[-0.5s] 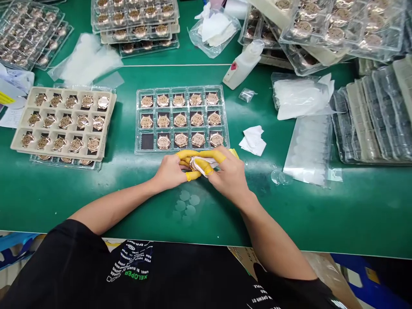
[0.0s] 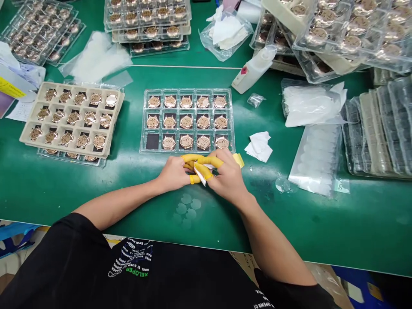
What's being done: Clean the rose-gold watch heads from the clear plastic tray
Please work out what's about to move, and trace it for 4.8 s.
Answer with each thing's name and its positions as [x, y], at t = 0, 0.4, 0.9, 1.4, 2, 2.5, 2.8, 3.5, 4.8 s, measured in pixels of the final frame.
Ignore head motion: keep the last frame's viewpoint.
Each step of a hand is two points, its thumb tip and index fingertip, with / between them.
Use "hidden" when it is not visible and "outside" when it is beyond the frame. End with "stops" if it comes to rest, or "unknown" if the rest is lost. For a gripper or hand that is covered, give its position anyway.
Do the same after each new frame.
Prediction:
small white wiping cloth: [201, 173] [228, 159] [237, 158] [281, 143] stops
small yellow and white card: [239, 160] hidden hidden hidden hidden hidden hidden [235, 159] [208, 170]
clear sheet of round protective films: [189, 203] [198, 199] [199, 201] [207, 201] [202, 202] [202, 202] [202, 201] [202, 197] [196, 204]
right hand: [205, 164]/[203, 166] [222, 154]/[221, 151] [219, 170]/[220, 163] [224, 168]/[220, 167] [201, 168]/[205, 167] [201, 166]/[206, 167] [218, 158]/[220, 155] [243, 172]/[244, 168] [218, 173]/[207, 177]

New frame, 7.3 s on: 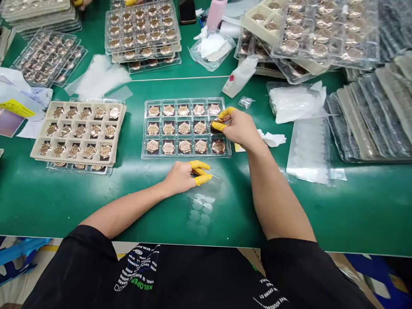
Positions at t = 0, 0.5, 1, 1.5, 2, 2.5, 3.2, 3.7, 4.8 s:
rose-gold watch head: [218, 125] [208, 171] [203, 168] [204, 165] [199, 168] [203, 164] [208, 176] [209, 178] [205, 168]
small white wiping cloth: [276, 139] [276, 139] [277, 133] [225, 164] [208, 171] [233, 158] stops
clear sheet of round protective films: [202, 206] [203, 205] [207, 200] [206, 202] [202, 205] [210, 198] [215, 207] [213, 204] [201, 200]
left hand: [210, 179]/[209, 171] [211, 186]/[208, 164] [211, 179]/[204, 160] [208, 178]/[204, 159] [208, 181]/[206, 161] [208, 177]/[204, 158] [209, 185]/[212, 169] [210, 189]/[213, 171] [209, 181]/[208, 162]
right hand: [215, 128]/[219, 123] [202, 178]/[207, 160] [288, 139]/[292, 135] [221, 162]/[222, 164] [209, 167]/[206, 168] [225, 161]/[223, 153] [217, 169]/[216, 171] [218, 161]/[217, 172] [208, 170]/[210, 169]

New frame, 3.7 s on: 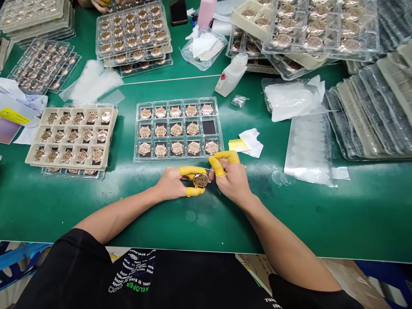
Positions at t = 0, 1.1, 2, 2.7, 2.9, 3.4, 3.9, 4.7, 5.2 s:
rose-gold watch head: [201, 180] [197, 171] [198, 170] [198, 170] [197, 170] [198, 171] [198, 172] [217, 136] [213, 132]
small white wiping cloth: [217, 165] [217, 165] [214, 165] [236, 173] stops
small yellow and white card: [238, 145] [238, 145] [238, 145] [239, 152] [207, 173] [209, 176] [210, 169] [221, 170] [221, 170]
clear sheet of round protective films: [205, 208] [193, 203] [195, 197] [195, 198] [195, 200] [193, 202] [193, 201] [191, 200] [191, 197]
left hand: [202, 192]/[205, 174] [201, 184]/[201, 164] [200, 182]/[201, 164] [200, 182]/[200, 163] [200, 183]/[200, 164] [201, 184]/[201, 167] [201, 184]/[201, 166] [203, 186]/[204, 166] [206, 186]/[206, 172]
right hand: [210, 163]/[210, 174] [200, 172]/[202, 171] [223, 169]/[221, 164] [238, 155]/[234, 153] [218, 170]/[206, 171] [217, 173]/[206, 177] [212, 173]/[205, 174] [213, 140]/[215, 132] [196, 128]/[199, 126]

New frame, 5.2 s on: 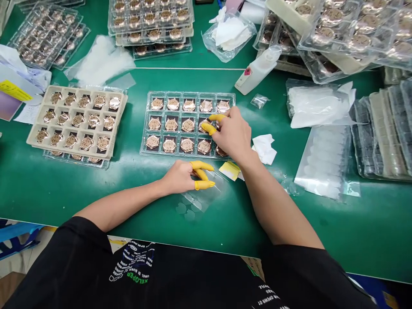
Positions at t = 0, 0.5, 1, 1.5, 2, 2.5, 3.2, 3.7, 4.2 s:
rose-gold watch head: [205, 126] [219, 142] [206, 175] [204, 169] [201, 168] [203, 169] [207, 176] [206, 174] [205, 169]
small white wiping cloth: [241, 176] [241, 176] [241, 176] [254, 167] [210, 170] [221, 170] [238, 169] [241, 159] [241, 159]
clear sheet of round protective films: [196, 196] [201, 194] [199, 201] [201, 195] [200, 199] [200, 200] [204, 199] [209, 203] [208, 200]
left hand: [213, 186]/[214, 171] [211, 183]/[210, 160] [208, 187]/[209, 167] [208, 182]/[206, 162] [207, 183]/[207, 163] [207, 183]/[207, 163] [207, 185]/[211, 170] [209, 187]/[210, 168] [209, 182]/[208, 162]
right hand: [209, 124]/[212, 122] [211, 144]/[221, 133] [212, 175]/[219, 161] [250, 169]/[249, 164] [211, 169]/[208, 167] [209, 171]/[206, 170] [225, 172]/[222, 161] [221, 171]/[222, 172] [220, 175]/[221, 174]

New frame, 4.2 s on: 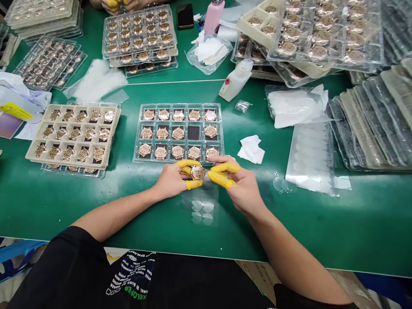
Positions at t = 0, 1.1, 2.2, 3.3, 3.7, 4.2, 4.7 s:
rose-gold watch head: [198, 173] [198, 174] [199, 174] [201, 175] [209, 157] [201, 144] [192, 132]
rose-gold watch head: [178, 133] [178, 133] [178, 133] [178, 133] [178, 133] [178, 133] [199, 144]
small yellow and white card: hidden hidden [225, 177] [235, 152] stops
right hand: [211, 177]/[212, 176] [201, 175]/[202, 173] [237, 181]/[230, 175] [236, 159]/[240, 147] [204, 155]/[206, 148] [183, 132]/[187, 131] [193, 148]/[194, 140]

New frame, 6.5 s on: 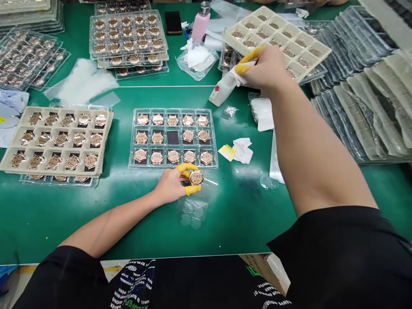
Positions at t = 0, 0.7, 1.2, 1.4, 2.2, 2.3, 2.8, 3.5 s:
rose-gold watch head: [196, 178] [196, 177] [194, 177] [193, 177] [191, 176] [195, 176] [199, 185] [201, 190]
small white wiping cloth: [241, 73] [236, 70] [204, 176] [200, 179] [202, 175] [222, 162] [249, 154] [249, 154]
clear sheet of round protective films: [194, 206] [194, 206] [194, 207] [194, 208] [197, 206] [200, 202] [203, 207] [205, 206]
left hand: [199, 189]/[198, 172] [199, 189]/[197, 171] [199, 189]/[199, 171] [200, 190]/[198, 170] [199, 188]/[197, 170] [199, 187]/[195, 169] [200, 194]/[201, 179] [203, 197]/[206, 184]
right hand: [239, 69]/[245, 77] [233, 68]/[240, 64] [201, 178]/[196, 177] [200, 174]/[197, 173] [201, 171]/[200, 171] [212, 164]/[211, 159] [211, 179]/[207, 168] [210, 174]/[208, 176]

